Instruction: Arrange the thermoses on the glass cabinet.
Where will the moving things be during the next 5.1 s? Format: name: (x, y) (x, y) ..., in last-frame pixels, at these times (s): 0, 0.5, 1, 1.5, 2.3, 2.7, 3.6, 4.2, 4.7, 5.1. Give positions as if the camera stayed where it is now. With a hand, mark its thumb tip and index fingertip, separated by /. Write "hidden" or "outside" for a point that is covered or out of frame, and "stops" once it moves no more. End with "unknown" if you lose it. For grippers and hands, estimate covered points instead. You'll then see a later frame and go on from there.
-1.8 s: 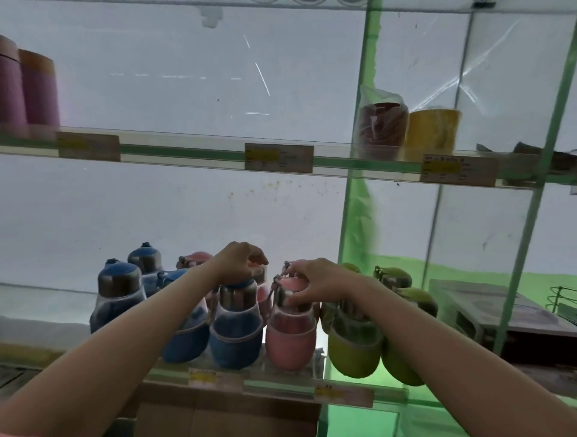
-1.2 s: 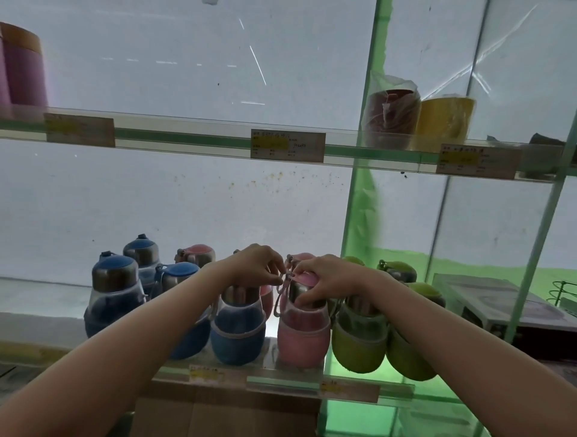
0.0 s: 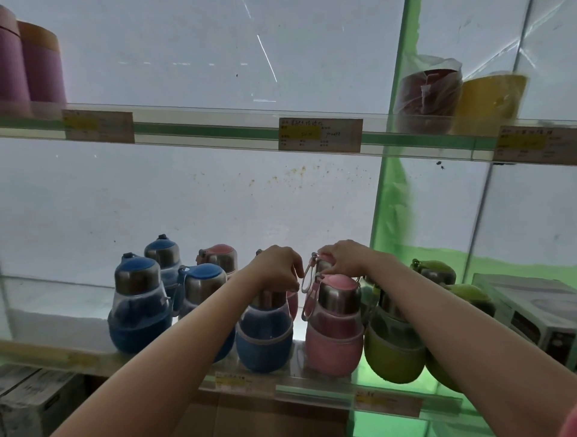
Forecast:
blue thermos with steel cap: (265, 330) (265, 330) (261, 324) (256, 324) (251, 325) (240, 322) (218, 313) (179, 225) (149, 226) (143, 260)
pink thermos with steel cap: (219, 261) (219, 261) (219, 261) (219, 261) (219, 261) (219, 261) (219, 261) (215, 253) (178, 209) (165, 194)
blue thermos with steel cap: (206, 306) (206, 306) (206, 306) (205, 317) stops
left hand: (296, 282)/(304, 273) (280, 259)/(291, 262) (233, 272)/(236, 259) (214, 305)/(218, 272) (213, 306)/(215, 276) (213, 305)/(223, 279) (240, 256)/(224, 250) (226, 261)/(225, 240) (187, 188)/(174, 168) (170, 178)/(157, 153)
right hand: (318, 273)/(319, 255) (285, 272)/(287, 265) (254, 302)/(259, 276) (243, 298)/(260, 269) (241, 304)/(259, 269) (241, 299)/(257, 265) (242, 288)/(254, 264) (237, 212)/(252, 188) (218, 219)/(228, 192) (207, 254)/(215, 232)

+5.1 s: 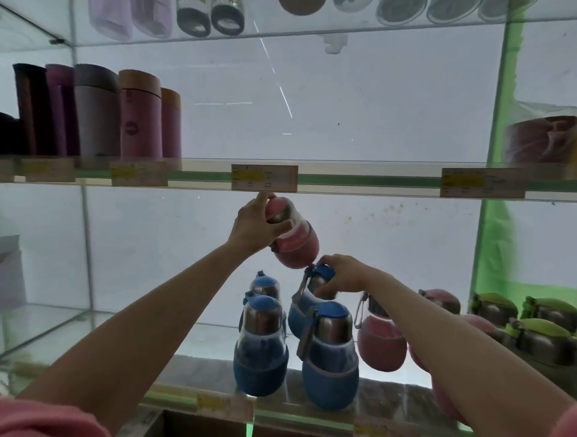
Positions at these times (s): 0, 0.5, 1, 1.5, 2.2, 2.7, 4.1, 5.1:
blue thermos with steel cap: (309, 302) (320, 296) (320, 296) (320, 296) (320, 296) (320, 296) (320, 296) (314, 294)
pink thermos with steel cap: (291, 234) (305, 236) (393, 296) (401, 366) (395, 363) (390, 362) stops
left hand: (294, 219)/(276, 195) (303, 222)/(288, 200) (397, 262)/(387, 248) (410, 340)/(416, 310) (355, 347)/(353, 302) (347, 345)/(339, 313) (271, 329)/(262, 288) (267, 294)/(275, 273)
right hand: (318, 291)/(316, 268) (322, 293)/(330, 274) (430, 281)/(407, 286) (425, 314)/(406, 313) (385, 339)/(384, 318) (378, 340)/(381, 317) (298, 330)/(315, 307) (314, 297)/(311, 279)

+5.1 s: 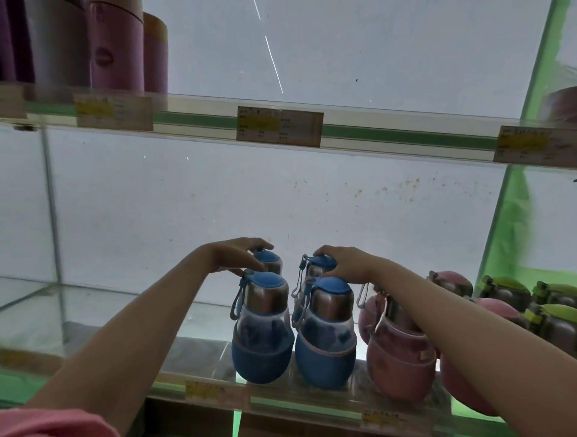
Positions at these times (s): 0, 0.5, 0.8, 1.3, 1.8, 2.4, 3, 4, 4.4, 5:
blue thermos with steel cap: (316, 273) (327, 272) (327, 273) (328, 271) (328, 271) (328, 271) (328, 271) (328, 271) (328, 271) hidden
blue thermos with steel cap: (262, 331) (262, 331) (262, 331) (262, 331) (265, 330) (289, 336) stops
blue thermos with steel cap: (267, 266) (277, 267) (281, 267) (310, 279) (310, 279) (310, 279) (310, 279) (310, 279) (310, 279) hidden
left hand: (265, 272)/(273, 249) (289, 272)/(266, 259) (289, 267)/(271, 258) (281, 282)/(275, 272) (281, 313)/(275, 277) (331, 274)/(315, 247) (378, 291)/(362, 261) (446, 320)/(433, 285) (411, 303)/(398, 269) outside
right hand: (317, 275)/(313, 256) (325, 277)/(320, 258) (326, 278)/(320, 257) (321, 287)/(317, 278) (324, 313)/(316, 284) (367, 279)/(363, 267) (384, 283)/(377, 264) (457, 278)/(447, 262) (410, 277)/(402, 265) outside

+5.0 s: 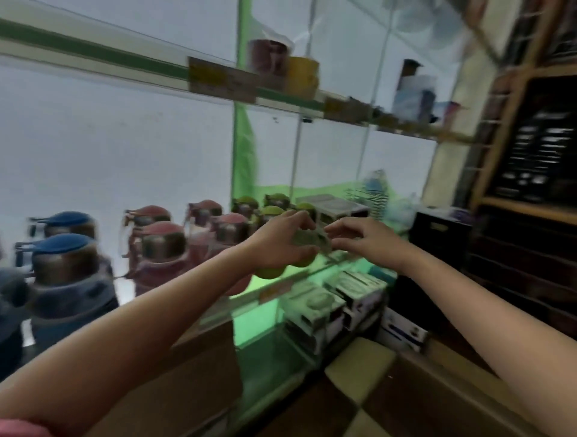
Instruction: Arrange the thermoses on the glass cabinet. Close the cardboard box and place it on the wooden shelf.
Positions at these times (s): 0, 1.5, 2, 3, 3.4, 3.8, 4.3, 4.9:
green-topped cardboard box: (415, 401) (415, 401) (415, 401) outside outside outside outside outside
left hand: (317, 248)/(315, 226) outside outside outside outside outside (380, 405)/(380, 395) (372, 364)/(365, 358)
right hand: (330, 245)/(321, 234) outside outside outside outside outside (402, 436)/(397, 406) (394, 402)/(397, 366)

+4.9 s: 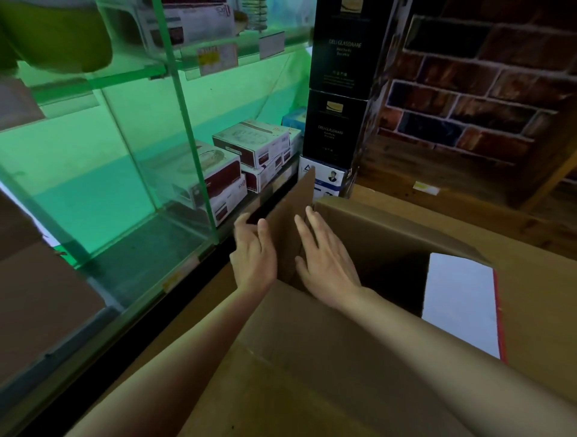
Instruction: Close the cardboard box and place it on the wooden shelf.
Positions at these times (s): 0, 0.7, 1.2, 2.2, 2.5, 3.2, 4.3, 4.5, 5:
green-topped cardboard box: (361, 311) (369, 315) (381, 302) (389, 287) (387, 282) (372, 281) (381, 275) (391, 274) (389, 286)
left hand: (262, 217)/(257, 214) (268, 275)/(260, 264) (277, 231)/(267, 246) (335, 265)/(333, 234) (341, 263)/(336, 227) (428, 248)/(418, 223) (431, 232)/(429, 202) (426, 225)/(428, 188) (404, 224)/(401, 210)
right hand: (295, 254)/(297, 212) (294, 280)/(295, 284) (280, 305)/(279, 265) (328, 266)/(342, 228) (339, 243)/(351, 214) (425, 236)/(435, 227) (435, 191)/(444, 179) (431, 184)/(430, 191) (409, 219)/(410, 230)

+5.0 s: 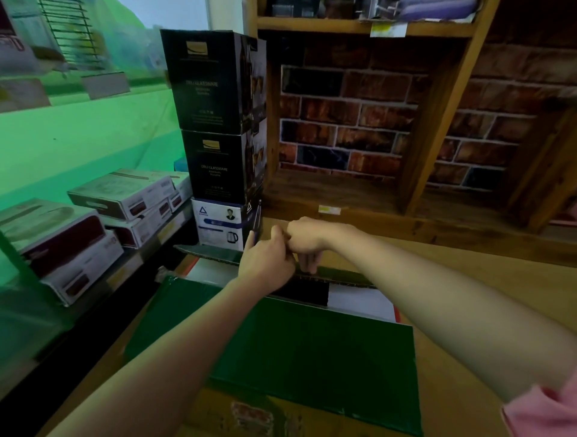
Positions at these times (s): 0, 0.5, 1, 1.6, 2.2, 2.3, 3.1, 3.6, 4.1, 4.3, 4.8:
green-topped cardboard box: (284, 324) (285, 330) (283, 334) (284, 337) (285, 342) (284, 341) (298, 322) (290, 332) (298, 319) (312, 277) (374, 170)
left hand: (285, 251)/(281, 237) (305, 300)/(289, 281) (292, 317)/(278, 296) (292, 316)/(270, 279) (287, 374)/(288, 287) (279, 393)/(285, 292) (226, 335)/(259, 278) (219, 295)/(230, 257) (288, 284)/(222, 255) (299, 232)/(231, 210) (368, 103)/(298, 92)
right hand: (289, 244)/(296, 255) (306, 295)/(301, 301) (291, 302)/(295, 294) (292, 310)/(290, 288) (283, 301)/(294, 285) (283, 300)/(293, 285) (294, 281)/(325, 252) (303, 290)/(341, 290) (306, 282)/(347, 271) (318, 225)/(359, 208) (386, 105)/(411, 107)

